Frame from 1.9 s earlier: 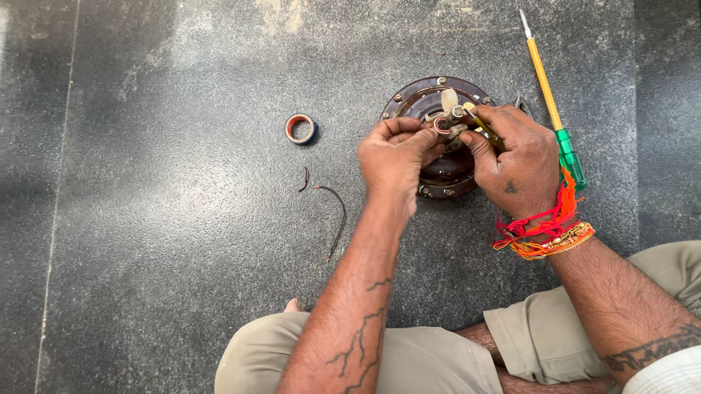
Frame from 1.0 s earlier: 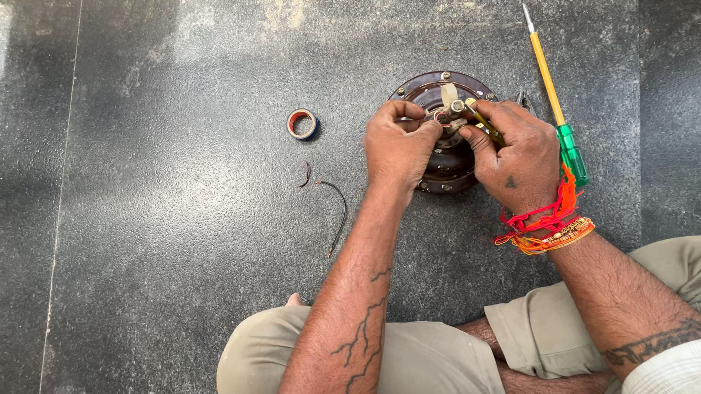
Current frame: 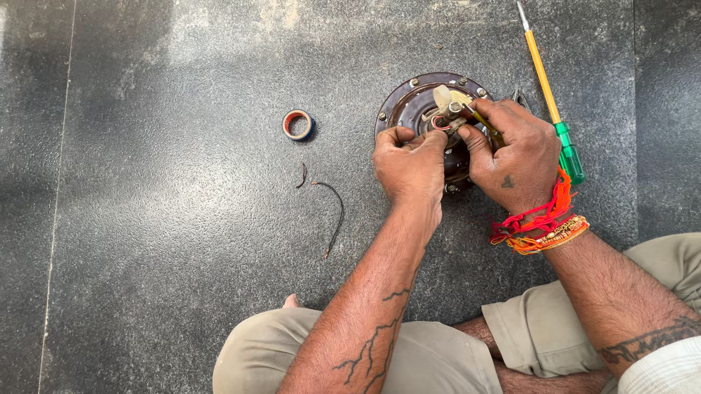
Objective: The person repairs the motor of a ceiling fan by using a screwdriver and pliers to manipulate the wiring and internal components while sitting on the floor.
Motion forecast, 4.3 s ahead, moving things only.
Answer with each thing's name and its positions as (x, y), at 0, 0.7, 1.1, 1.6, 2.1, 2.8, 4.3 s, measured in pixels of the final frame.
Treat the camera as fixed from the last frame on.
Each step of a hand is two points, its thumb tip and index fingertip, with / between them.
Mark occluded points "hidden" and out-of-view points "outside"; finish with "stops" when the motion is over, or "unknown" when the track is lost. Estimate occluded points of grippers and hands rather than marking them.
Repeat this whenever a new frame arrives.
left hand: (441, 132)/(415, 132) (438, 129)/(422, 117) (441, 137)/(425, 122) (431, 136)/(428, 134) (439, 133)/(432, 138) (447, 128)/(445, 135) (449, 123)/(452, 120)

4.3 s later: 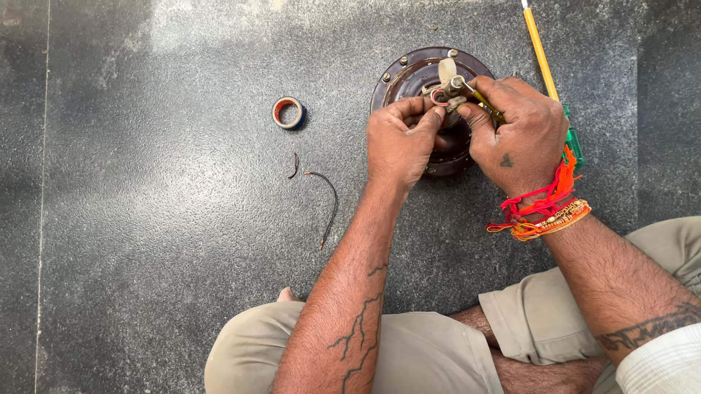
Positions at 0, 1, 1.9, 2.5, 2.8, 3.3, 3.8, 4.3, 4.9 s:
small yellow tester screwdriver: (489, 106) (488, 106) (486, 106) (485, 106) (486, 106) (484, 108) (485, 103) (471, 142) (475, 131)
right hand: (463, 105)/(474, 84) (464, 108)/(474, 83) (462, 106)/(473, 81) (460, 107)/(471, 82) (459, 107)/(472, 81) (462, 108)/(471, 83) (461, 107)/(470, 81) (472, 148)/(476, 139) (471, 140)/(478, 126)

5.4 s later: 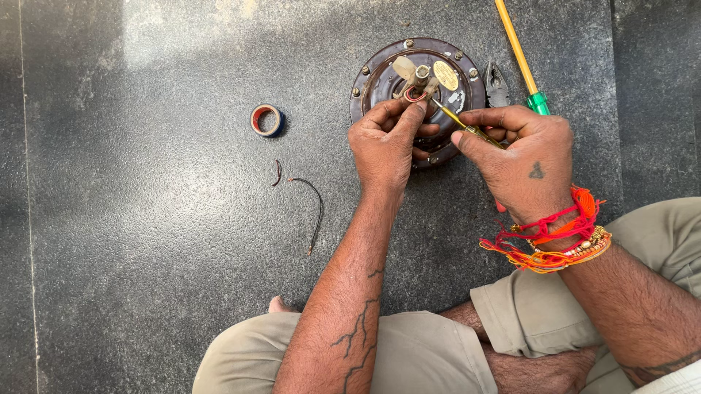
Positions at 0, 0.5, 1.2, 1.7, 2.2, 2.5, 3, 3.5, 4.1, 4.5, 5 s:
small yellow tester screwdriver: (464, 127) (465, 123) (463, 118) (467, 105) (464, 107) (466, 110) (456, 122) (446, 118) (453, 121) (457, 126) (454, 128)
left hand: (419, 105)/(418, 99) (418, 104)/(419, 100) (416, 102)/(417, 95) (416, 99)/(418, 92) (415, 98)/(415, 90) (414, 103)/(416, 93) (403, 97)/(411, 91) stops
right hand: (458, 135)/(467, 117) (457, 132)/(465, 117) (454, 126)/(473, 116) (465, 109)/(480, 112) (468, 102)/(470, 121) (470, 105)/(475, 122) (460, 113)/(459, 127) (453, 123)/(445, 138) (450, 127)/(453, 128) (447, 130)/(458, 128) (446, 131)/(459, 130)

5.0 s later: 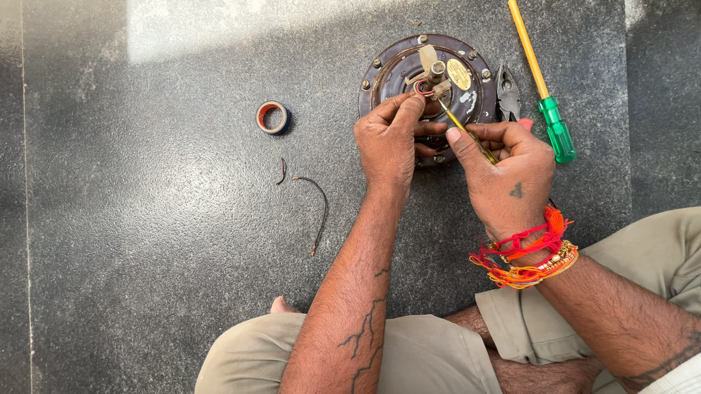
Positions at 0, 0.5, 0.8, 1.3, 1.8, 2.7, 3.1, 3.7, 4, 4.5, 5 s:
small yellow tester screwdriver: (464, 131) (465, 129) (471, 114) (474, 124) (473, 126) (467, 119) (460, 119) (471, 123) (474, 118) (483, 108) (475, 112)
left hand: (415, 98)/(422, 93) (415, 96)/(424, 89) (416, 96)/(425, 90) (418, 100)/(426, 93) (418, 98)/(425, 92) (375, 72)/(373, 82) (428, 74)/(429, 53) (437, 79)/(425, 58) stops
right hand: (456, 134)/(468, 133) (456, 129)/(462, 135) (467, 119)/(475, 120) (461, 131)/(482, 123) (457, 134)/(481, 124) (471, 119)/(476, 125) (462, 115)/(466, 129) (455, 131)/(479, 120) (459, 125)/(483, 116) (467, 117)/(487, 100) (459, 118)/(475, 111)

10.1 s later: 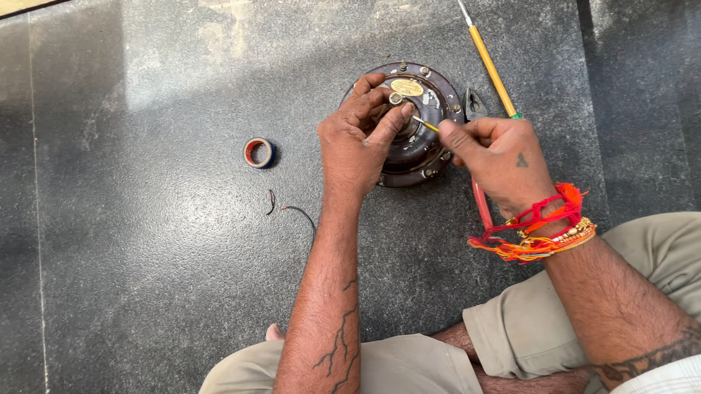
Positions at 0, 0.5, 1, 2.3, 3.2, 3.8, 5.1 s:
right hand: (440, 133)/(444, 143) (441, 138)/(454, 134) (451, 129)/(457, 144) (446, 132)/(455, 142) (438, 136)/(444, 132) (432, 138)/(441, 143) (428, 146)/(450, 132)

